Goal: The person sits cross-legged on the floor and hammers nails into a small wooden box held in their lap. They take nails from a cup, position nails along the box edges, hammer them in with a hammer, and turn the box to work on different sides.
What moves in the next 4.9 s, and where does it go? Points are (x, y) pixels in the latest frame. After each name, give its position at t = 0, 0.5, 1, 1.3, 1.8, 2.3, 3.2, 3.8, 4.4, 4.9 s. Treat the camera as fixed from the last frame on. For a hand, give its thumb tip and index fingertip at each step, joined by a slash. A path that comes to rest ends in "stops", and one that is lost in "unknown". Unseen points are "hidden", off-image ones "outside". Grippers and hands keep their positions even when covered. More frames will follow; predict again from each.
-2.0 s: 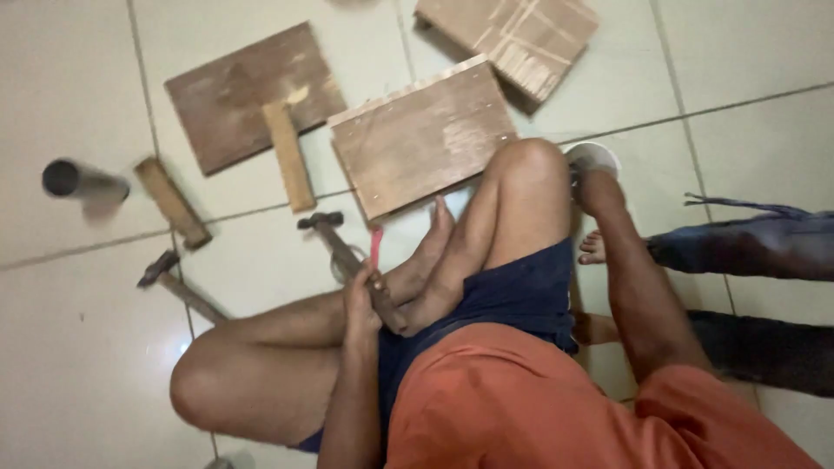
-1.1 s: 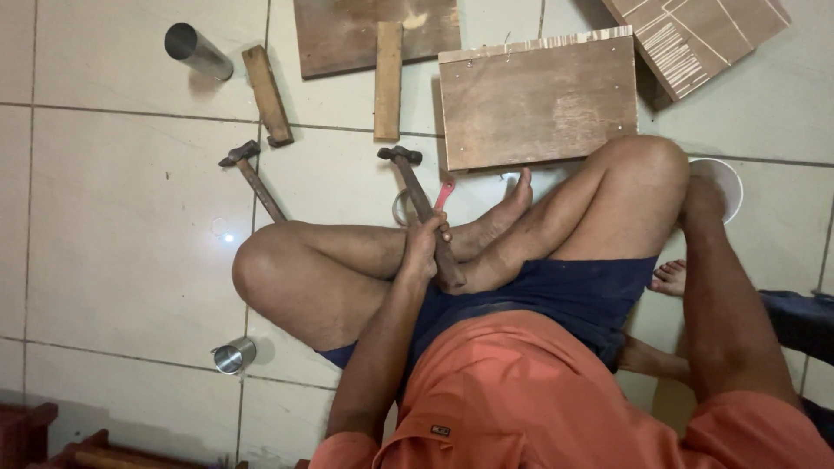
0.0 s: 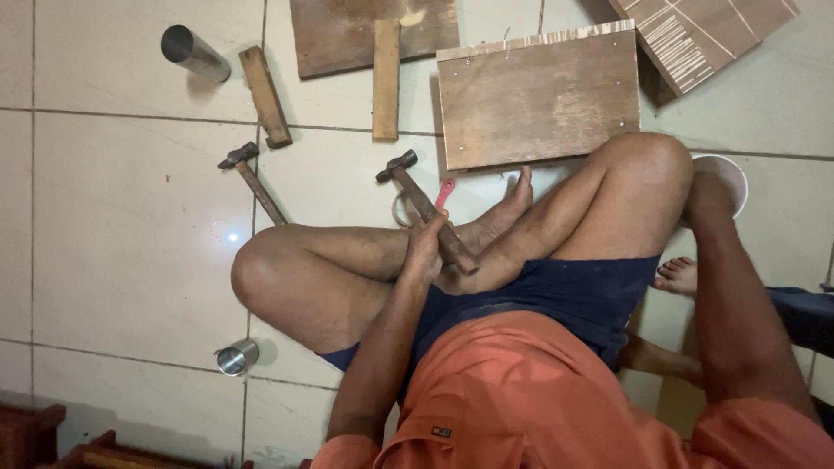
long-handled hammer: (431, 216) (431, 215) (430, 214) (430, 214) (431, 213) (433, 213) (438, 217) (449, 219) stops
plywood box with two side boards: (538, 98) (538, 98) (538, 98) (538, 98) (538, 98) (538, 98) (538, 98) (538, 98) (546, 83) (544, 80)
small metal nail: hidden hidden hidden hidden hidden hidden (676, 100) (610, 90) (598, 80) (579, 86)
left hand: (444, 211)/(444, 215) (444, 211)/(444, 216) (444, 211)/(444, 215) (444, 211)/(444, 216) (444, 211)/(444, 217) (445, 212)/(445, 217) (465, 244)/(466, 243) (444, 174)/(446, 174) (445, 82)/(461, 103) (439, 76)/(459, 103)
right hand: (676, 191)/(685, 186) (694, 176)/(705, 162) (702, 177)/(713, 155) (712, 166)/(715, 150) (705, 158)/(714, 143) (689, 167)/(707, 150) (694, 99)/(709, 74) (621, 82)/(630, 59) (602, 74)/(595, 71) (581, 85)/(579, 82)

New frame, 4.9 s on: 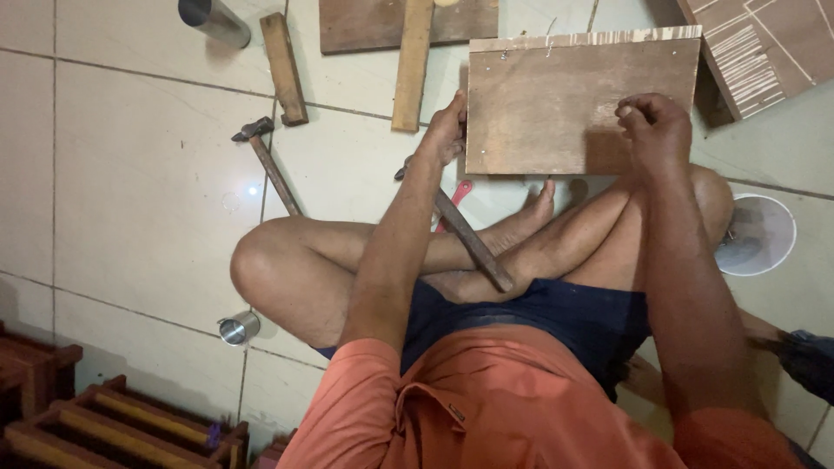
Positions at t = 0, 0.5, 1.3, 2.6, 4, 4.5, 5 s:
long-handled hammer: (460, 228) (460, 228) (460, 228) (460, 228) (460, 226) (422, 208) (456, 171)
plywood box with two side boards: (580, 104) (570, 98) (563, 97) (566, 98) (583, 107) stops
small metal nail: (620, 111) (524, 104) (473, 94) (475, 97) (486, 100) stops
left hand: (465, 82)/(484, 111) (460, 82)/(480, 109) (446, 87)/(466, 111) (448, 89)/(465, 112) (463, 196)/(444, 194) (436, 182)/(413, 140) (463, 195)/(454, 176)
right hand: (623, 110)/(621, 105) (524, 108)/(527, 100) (481, 102)/(484, 99) (485, 105)/(487, 101) (489, 108)/(490, 105) stops

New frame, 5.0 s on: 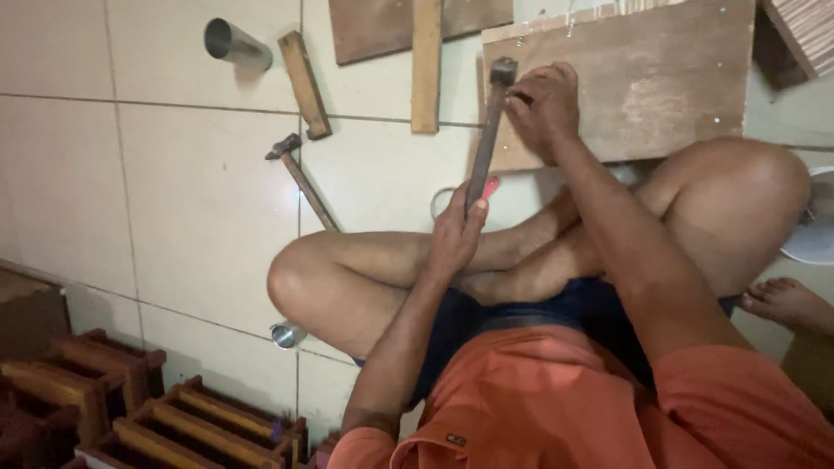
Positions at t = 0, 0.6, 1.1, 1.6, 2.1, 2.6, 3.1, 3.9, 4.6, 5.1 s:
long-handled hammer: (480, 169) (479, 162) (478, 164) (419, 153) (450, 141) (455, 158) (466, 176) (436, 159) (375, 271) (452, 176)
left hand: (482, 202)/(473, 180) (479, 200)/(473, 177) (477, 198)/(469, 177) (448, 222)/(448, 191) (448, 201)/(436, 168) (459, 186)/(451, 168) (475, 193)/(464, 186) (440, 231)/(458, 207) (453, 207)/(466, 208) (475, 217)/(466, 207)
right hand: (510, 105)/(513, 98) (509, 100)/(512, 98) (533, 90)/(524, 65) (544, 88)/(534, 53) (538, 82)/(532, 57) (538, 84)/(533, 58) stops

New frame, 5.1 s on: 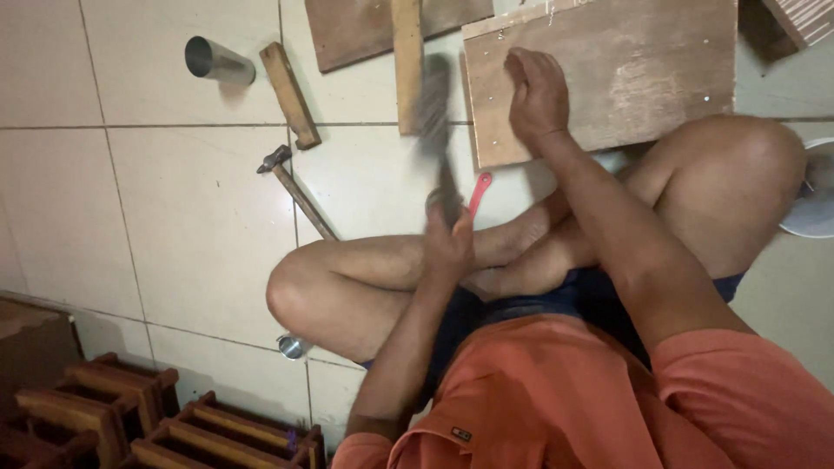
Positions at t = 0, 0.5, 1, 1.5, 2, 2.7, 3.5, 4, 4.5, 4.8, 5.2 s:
long-handled hammer: (443, 176) (426, 171) (409, 144) (429, 153) stops
plywood box with two side boards: (599, 76) (599, 76) (599, 76) (599, 72) (600, 69) (600, 66) (707, 269) (738, 269) (715, 240) (675, 232) (642, 209)
left hand: (469, 216)/(460, 206) (443, 199)/(430, 181) (403, 166)/(399, 143) (499, 109)/(498, 86) (489, 109)/(483, 101) (483, 93)/(484, 105) (590, 343)/(611, 345) (603, 359)/(627, 364) (581, 348)/(601, 361) (558, 343)/(567, 349) (540, 329)/(551, 336)
right hand: (520, 78)/(513, 58) (504, 92)/(496, 73) (600, 109)/(599, 94) (710, 65)/(746, 15) (705, 58)/(713, 43) (703, 22)/(722, 27) unknown

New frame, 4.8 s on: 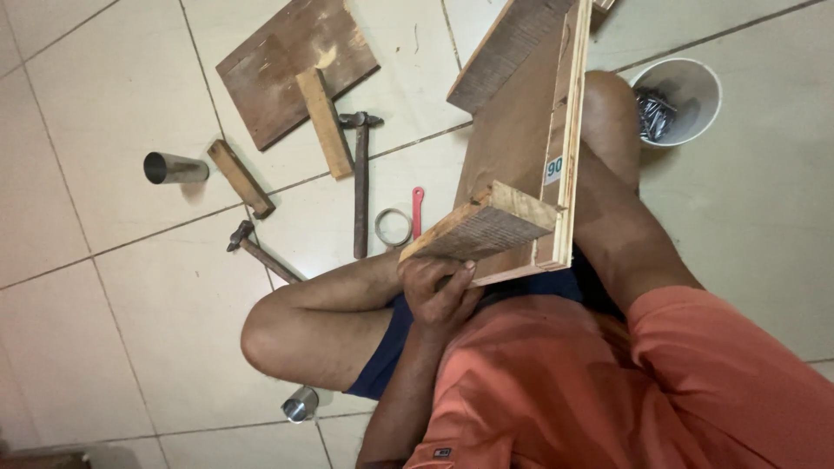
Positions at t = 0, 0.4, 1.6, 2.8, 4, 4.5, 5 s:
plywood box with two side boards: (515, 146) (503, 146) (500, 143) (447, 111) (668, 131) (788, 265) (759, 244)
left hand: (476, 275)/(471, 268) (463, 272)/(460, 266) (453, 270)/(447, 263) (389, 232)/(368, 221) (517, 240)/(509, 227) (685, 232)/(686, 187) (678, 218)/(654, 195)

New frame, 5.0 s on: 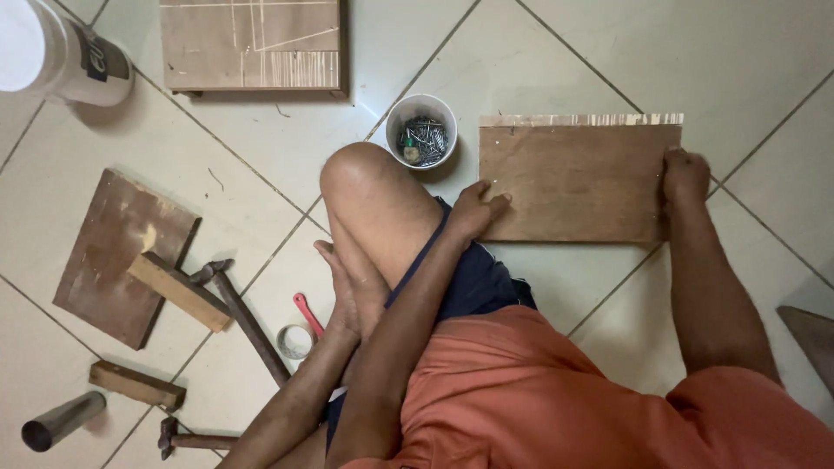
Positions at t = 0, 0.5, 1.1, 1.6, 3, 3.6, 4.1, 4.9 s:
plywood box with two side boards: (580, 179) (580, 178) (580, 177) (582, 172) (571, 172) (559, 180) (562, 180) (507, 191)
left hand: (508, 198)/(487, 185) (502, 231)/(494, 197) (494, 221)/(492, 199) (495, 229)/(492, 198) (494, 212)/(495, 202) (501, 209)/(499, 198) (508, 207)/(510, 195) (308, 304)/(291, 284)
right hand: (668, 137)/(671, 152) (632, 102)/(647, 123) (647, 95)/(662, 102) (501, 110)/(497, 109) (493, 112)/(491, 111) (491, 109)/(487, 109) (495, 104)/(492, 108) unknown

